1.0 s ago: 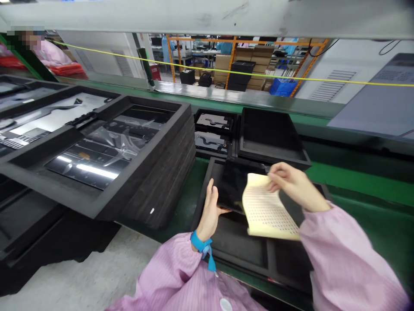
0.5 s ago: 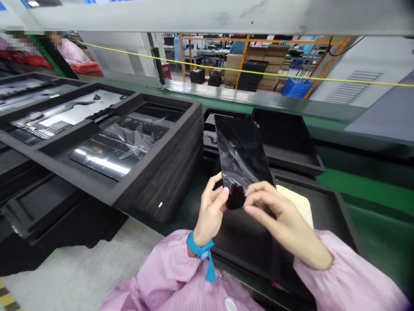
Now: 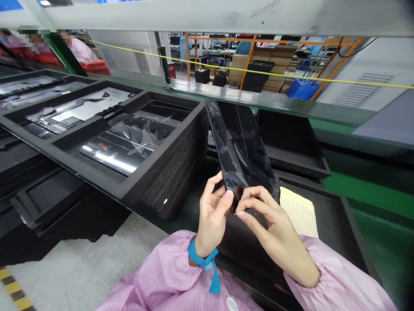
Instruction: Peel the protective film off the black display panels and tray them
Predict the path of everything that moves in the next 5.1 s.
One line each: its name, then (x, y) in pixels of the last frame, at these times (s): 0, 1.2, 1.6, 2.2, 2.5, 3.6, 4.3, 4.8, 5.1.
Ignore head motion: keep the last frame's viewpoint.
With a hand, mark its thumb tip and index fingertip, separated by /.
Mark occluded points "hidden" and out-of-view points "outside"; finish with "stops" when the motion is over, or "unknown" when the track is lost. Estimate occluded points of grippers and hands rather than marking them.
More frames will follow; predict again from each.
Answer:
black display panel: (241, 151) (259, 165) (266, 194) (254, 191) (245, 208) (219, 221) (221, 223) (224, 212) (235, 212)
black foam tray: (292, 143) (292, 143) (292, 143) (292, 143) (289, 139) (230, 127) stops
left hand: (232, 189)/(228, 171) (232, 191)/(233, 174) (228, 189)/(230, 179) (222, 188)/(223, 180) (210, 202)/(211, 192) (186, 232)/(193, 219) (185, 230)/(187, 220) (189, 224)/(191, 211) (199, 216)/(202, 203)
right hand: (239, 209)/(237, 214) (286, 162)/(276, 172) unknown

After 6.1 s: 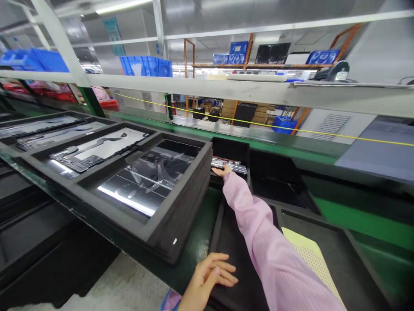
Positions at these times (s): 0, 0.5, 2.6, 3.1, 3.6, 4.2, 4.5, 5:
black foam tray with divider: (285, 259) (285, 259) (285, 259) (294, 258) (331, 182) (285, 176) (283, 180) (283, 180)
black display panel: hidden hidden hidden hidden (251, 253) (251, 253) (251, 253) (249, 264)
right hand: (213, 157)/(210, 160) (266, 212)/(261, 207) outside unknown

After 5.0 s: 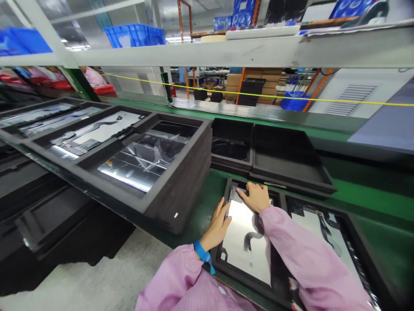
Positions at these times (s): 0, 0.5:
black display panel: (248, 235) (269, 235)
left hand: (230, 218)/(230, 204) (229, 206)/(236, 203)
right hand: (237, 190)/(247, 191) (282, 306)/(276, 285)

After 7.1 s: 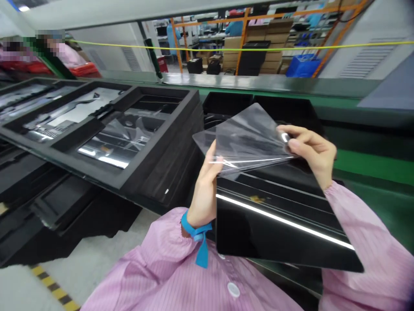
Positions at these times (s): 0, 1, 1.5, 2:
black display panel: (275, 207) (251, 179) (189, 154) (123, 127)
clear protective film: (246, 143) (250, 178) hidden hidden
left hand: (223, 155)/(219, 137) (212, 155)/(205, 135) (209, 164)/(190, 141) (148, 253)/(178, 214)
right hand: (286, 143)/(293, 154) (294, 159)/(268, 171) unknown

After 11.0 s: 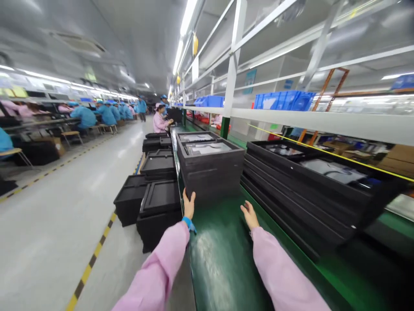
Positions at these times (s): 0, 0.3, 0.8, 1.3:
stack of black foam trays: (208, 166) (210, 167) (206, 167) (205, 178)
left hand: (193, 190)/(189, 186) (190, 191)/(187, 186) (183, 192)/(181, 190) unknown
right hand: (241, 202)/(242, 201) (238, 186)/(240, 186) (236, 191)/(236, 191) (242, 208)/(241, 209)

